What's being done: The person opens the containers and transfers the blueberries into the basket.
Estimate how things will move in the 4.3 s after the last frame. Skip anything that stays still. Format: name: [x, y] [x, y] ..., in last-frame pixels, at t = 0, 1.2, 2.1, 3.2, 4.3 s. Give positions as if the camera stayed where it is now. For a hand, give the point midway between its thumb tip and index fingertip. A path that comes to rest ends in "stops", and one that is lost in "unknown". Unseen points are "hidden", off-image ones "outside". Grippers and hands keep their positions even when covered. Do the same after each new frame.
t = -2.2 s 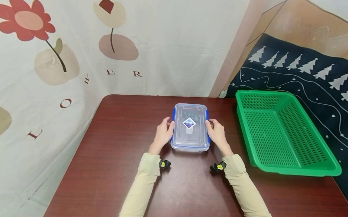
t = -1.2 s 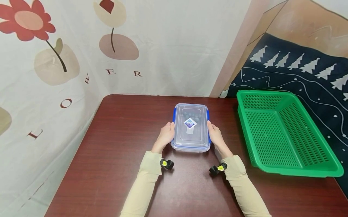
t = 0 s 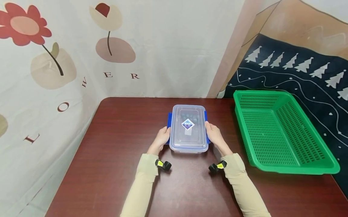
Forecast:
clear plastic lid with diamond label: [188, 127] [188, 128] [182, 124] [136, 137] [136, 149]
left hand: [167, 129] [168, 127] [161, 123] [113, 136] [116, 151]
right hand: [201, 124] [200, 127] [195, 125] [150, 142] [145, 160]

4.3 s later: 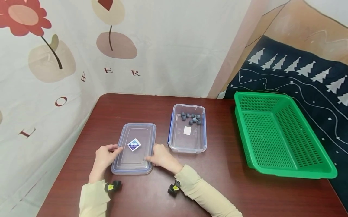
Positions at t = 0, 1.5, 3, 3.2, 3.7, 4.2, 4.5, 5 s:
blueberry: [184, 118] hidden hidden [181, 119] [180, 120] [181, 117] [182, 114] [189, 106]
left hand: [114, 149] [149, 122] [168, 126] stops
right hand: [143, 158] [172, 112] [178, 117] [176, 119] [174, 120] [176, 117] [178, 114] [185, 107]

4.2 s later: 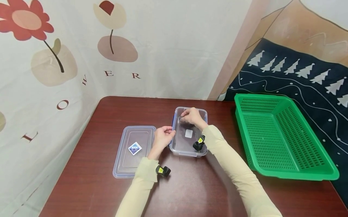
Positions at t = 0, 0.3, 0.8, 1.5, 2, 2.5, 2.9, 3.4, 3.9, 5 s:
blueberry: [182, 119] [183, 116] [190, 108] [216, 102] [244, 102] [257, 108] [257, 112] [245, 116] stops
right hand: [177, 119] [179, 116] [186, 109] [213, 102] [239, 102] [252, 107] [253, 111] [253, 106] [238, 98] [187, 105]

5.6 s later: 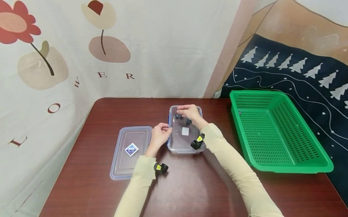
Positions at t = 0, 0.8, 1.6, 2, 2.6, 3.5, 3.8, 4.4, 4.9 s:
blueberry: [177, 116] [177, 116] [175, 119] [175, 122] [180, 112] [207, 100] [217, 101] [240, 102] [250, 109]
right hand: [172, 110] [172, 112] [170, 120] [169, 122] [175, 113] [202, 100] [214, 100] [236, 102] [245, 109]

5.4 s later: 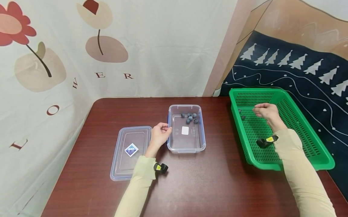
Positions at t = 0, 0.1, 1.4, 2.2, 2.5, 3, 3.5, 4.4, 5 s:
blueberry: [183, 115] [183, 115] [183, 115] [183, 115] [183, 115] [183, 115] [180, 116] [174, 116] [174, 120]
right hand: [249, 107] [248, 106] [214, 96] [184, 107] [179, 109] [178, 111] [175, 114] [170, 116] [168, 121]

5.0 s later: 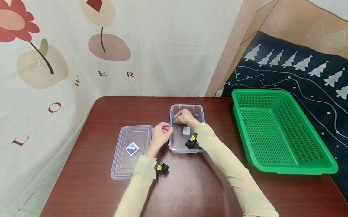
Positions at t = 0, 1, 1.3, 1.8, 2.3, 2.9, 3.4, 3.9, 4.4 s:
blueberry: [176, 120] [193, 102] [212, 95] [245, 97] [259, 110] [261, 130] stops
right hand: [170, 120] [189, 103] [208, 95] [239, 98] [252, 110] [256, 113] [242, 104] [219, 99] [196, 104]

